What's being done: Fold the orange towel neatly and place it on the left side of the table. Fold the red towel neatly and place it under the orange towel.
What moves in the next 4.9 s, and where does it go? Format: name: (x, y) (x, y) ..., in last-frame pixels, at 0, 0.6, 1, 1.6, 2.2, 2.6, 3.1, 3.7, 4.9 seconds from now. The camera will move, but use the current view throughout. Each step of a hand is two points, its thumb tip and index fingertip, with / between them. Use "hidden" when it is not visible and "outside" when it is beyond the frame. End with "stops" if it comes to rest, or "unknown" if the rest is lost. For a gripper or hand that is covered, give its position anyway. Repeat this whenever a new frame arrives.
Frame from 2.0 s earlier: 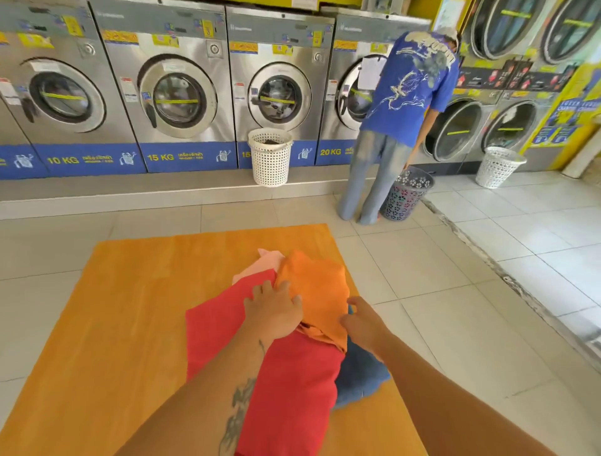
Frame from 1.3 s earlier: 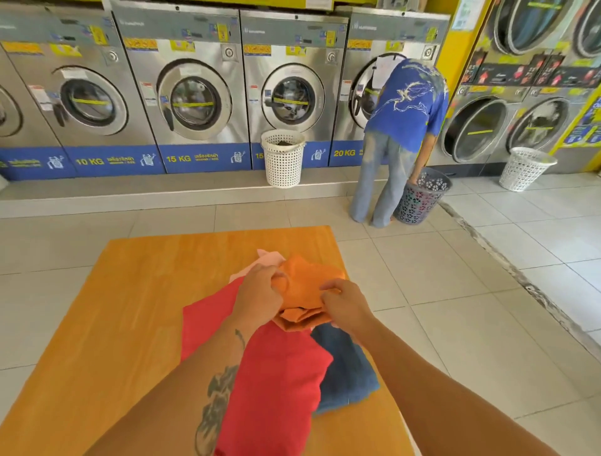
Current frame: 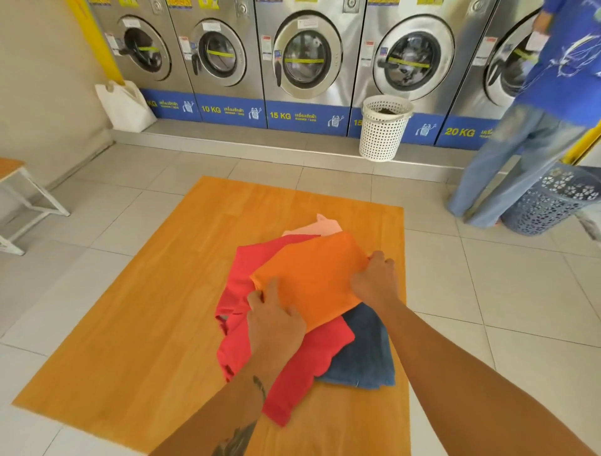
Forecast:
orange towel: (312, 279) (313, 279) (307, 292) (303, 299) (238, 253) (209, 229) (223, 189) (225, 193) (225, 193)
left hand: (290, 306)/(278, 276) (270, 290)/(266, 261) (255, 305)/(253, 284) (260, 315)/(262, 283) (184, 250)/(195, 225) (162, 219)/(172, 200) (186, 184)/(194, 169) (184, 205)/(189, 196) (266, 318)/(269, 275)
right hand: (359, 277)/(371, 260) (364, 265)/(369, 258) (357, 295)/(356, 286) (358, 287)/(349, 271) (290, 248)/(282, 230) (246, 228)/(243, 215) (250, 193)/(254, 181) (247, 218)/(250, 203) (309, 320)/(325, 280)

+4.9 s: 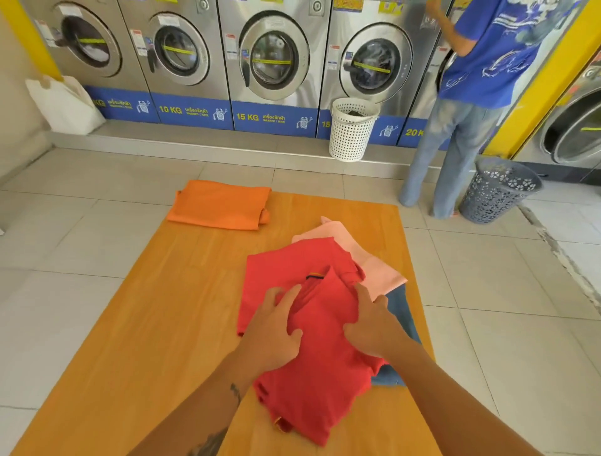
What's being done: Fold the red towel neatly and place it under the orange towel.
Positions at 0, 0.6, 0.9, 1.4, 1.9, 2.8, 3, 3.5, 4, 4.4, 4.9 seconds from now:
red towel with dark trim: (321, 357) (321, 370) (308, 341) (203, 280) (208, 236) (198, 224) stops
red towel: (282, 266) (282, 266) (282, 266) (282, 266) (282, 266) (284, 277) (290, 282) (282, 289) (199, 295) (159, 272) (163, 258)
left hand: (303, 328)/(298, 283) (294, 365)/(288, 316) (264, 347)/(266, 295) (163, 254)/(179, 225) (176, 224)/(190, 209) (261, 293)/(272, 274) (257, 282)/(268, 266) (253, 290)/(264, 264) (181, 281)/(190, 262) (136, 267)/(152, 251) (202, 249)/(221, 239)
right hand: (348, 325)/(354, 283) (353, 348)/(327, 319) (340, 323)/(298, 303) (236, 266)/(214, 240) (231, 260)/(239, 238) (325, 282)/(346, 259) (328, 281)/(345, 257) (323, 289)/(329, 256) (261, 298)/(254, 269) (211, 290)/(209, 265) (292, 290)/(293, 269)

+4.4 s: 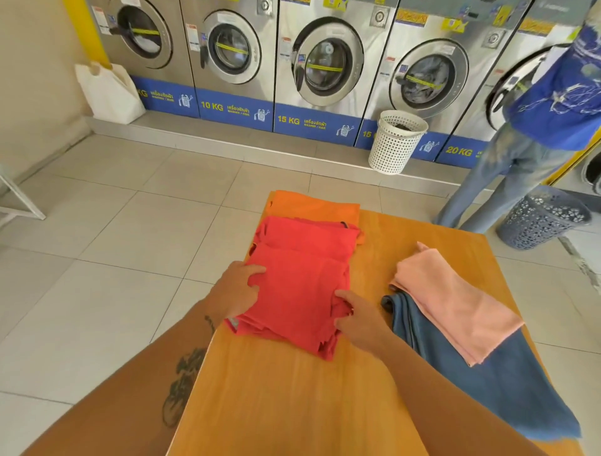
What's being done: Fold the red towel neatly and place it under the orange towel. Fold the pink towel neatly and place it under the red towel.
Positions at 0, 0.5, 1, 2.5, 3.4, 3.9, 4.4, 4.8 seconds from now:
red towel: (293, 297) (295, 279) stops
pink towel: (454, 304) (454, 304) (443, 304) (294, 330) (251, 341) (284, 358) (278, 360) (284, 367)
left hand: (255, 286)/(266, 269) (332, 275)/(348, 265) (418, 280)/(417, 275) (257, 329)/(261, 293) (165, 357)/(169, 308) (234, 360)/(234, 312) (236, 347)/(243, 310) (249, 333)/(265, 309)
right hand: (340, 320)/(330, 291) (431, 329)/(425, 305) (504, 334)/(519, 313) (333, 340)/(320, 309) (318, 357)/(306, 324) (331, 350)/(317, 332) (307, 381)/(304, 334) (354, 389)/(342, 343)

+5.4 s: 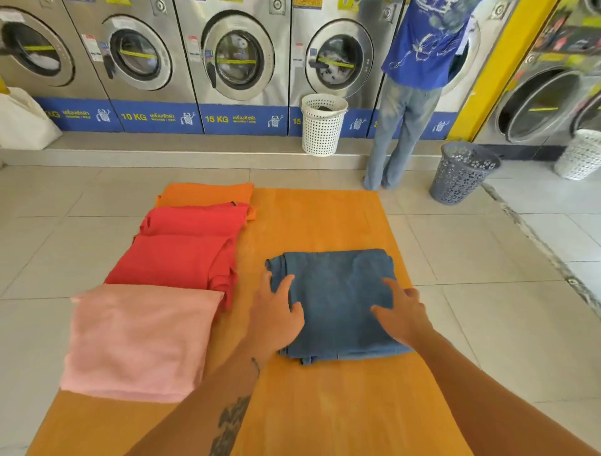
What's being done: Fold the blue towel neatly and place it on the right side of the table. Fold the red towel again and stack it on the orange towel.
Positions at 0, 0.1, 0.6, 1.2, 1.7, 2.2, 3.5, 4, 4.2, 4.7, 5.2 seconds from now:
red towel with dark trim: (193, 220) (193, 220) (193, 220) (193, 220) (193, 220) (193, 220) (187, 219) (186, 210) (186, 207) (205, 201) (199, 220)
blue denim cloth: (338, 303) (341, 303) (345, 290) (337, 218) stops
left hand: (298, 300)/(291, 271) (303, 304)/(287, 279) (313, 295)/(310, 269) (310, 225)/(303, 207) (292, 238)/(295, 227) (216, 262)/(228, 249) (154, 221)/(163, 207) (152, 221)/(160, 210) (154, 209)/(162, 198) (175, 200)/(178, 190) (150, 245)/(158, 231)
right hand: (375, 307)/(385, 280) (377, 305)/(388, 277) (372, 285)/(373, 256) (368, 226)/(372, 212) (361, 240)/(366, 223) (298, 257)/(295, 236) (210, 222)/(203, 216) (212, 216)/(196, 207) (212, 207)/(197, 197) (227, 207)/(237, 192) (226, 240)/(237, 222)

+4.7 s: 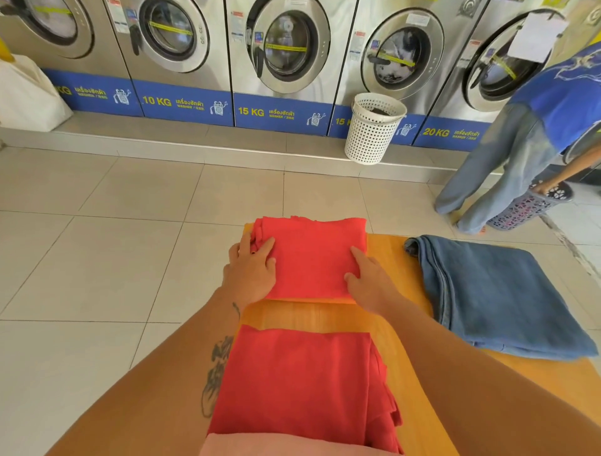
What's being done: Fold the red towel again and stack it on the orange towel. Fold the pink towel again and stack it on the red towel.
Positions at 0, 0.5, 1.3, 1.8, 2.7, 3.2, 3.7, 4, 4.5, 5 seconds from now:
red towel with dark trim: (311, 258) (310, 302) stops
red towel: (302, 386) (314, 382) (326, 374) (334, 320) (274, 298) stops
pink towel: (286, 447) (286, 447) (286, 447) (286, 447) (286, 447) outside outside outside outside (321, 242)
left hand: (273, 256)/(270, 237) (257, 344)/(260, 314) (276, 372)/(283, 333) (282, 305)/(296, 274) (250, 341)/(252, 303) outside/(266, 426) outside/(266, 402) outside/(291, 414) (271, 443)/(290, 408) (257, 222)/(267, 195)
right hand: (348, 273)/(354, 247) (368, 339)/(372, 303) (363, 386)/(371, 329) (384, 307)/(373, 263) (373, 320)/(372, 279) outside/(363, 453) (411, 445)/(420, 394) outside/(405, 407) (390, 451)/(373, 394) (365, 242)/(357, 207)

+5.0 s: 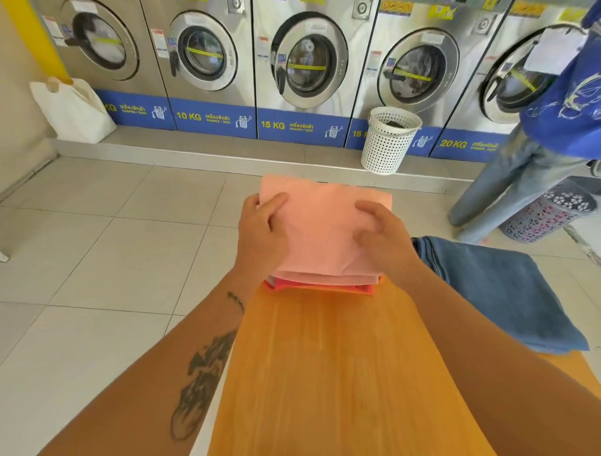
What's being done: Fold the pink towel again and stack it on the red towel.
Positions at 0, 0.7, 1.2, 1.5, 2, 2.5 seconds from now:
pink towel: (324, 230) (321, 243) stops
left hand: (273, 213)/(282, 193) (306, 218)/(316, 202) (305, 231)/(303, 214) (303, 234)/(302, 217) (297, 234)/(297, 213) (287, 230)/(284, 213)
right hand: (362, 233)/(356, 204) (335, 218)/(330, 200) (346, 231)/(354, 224) (332, 227)/(332, 212) (357, 259)/(370, 239) (338, 224)/(344, 216)

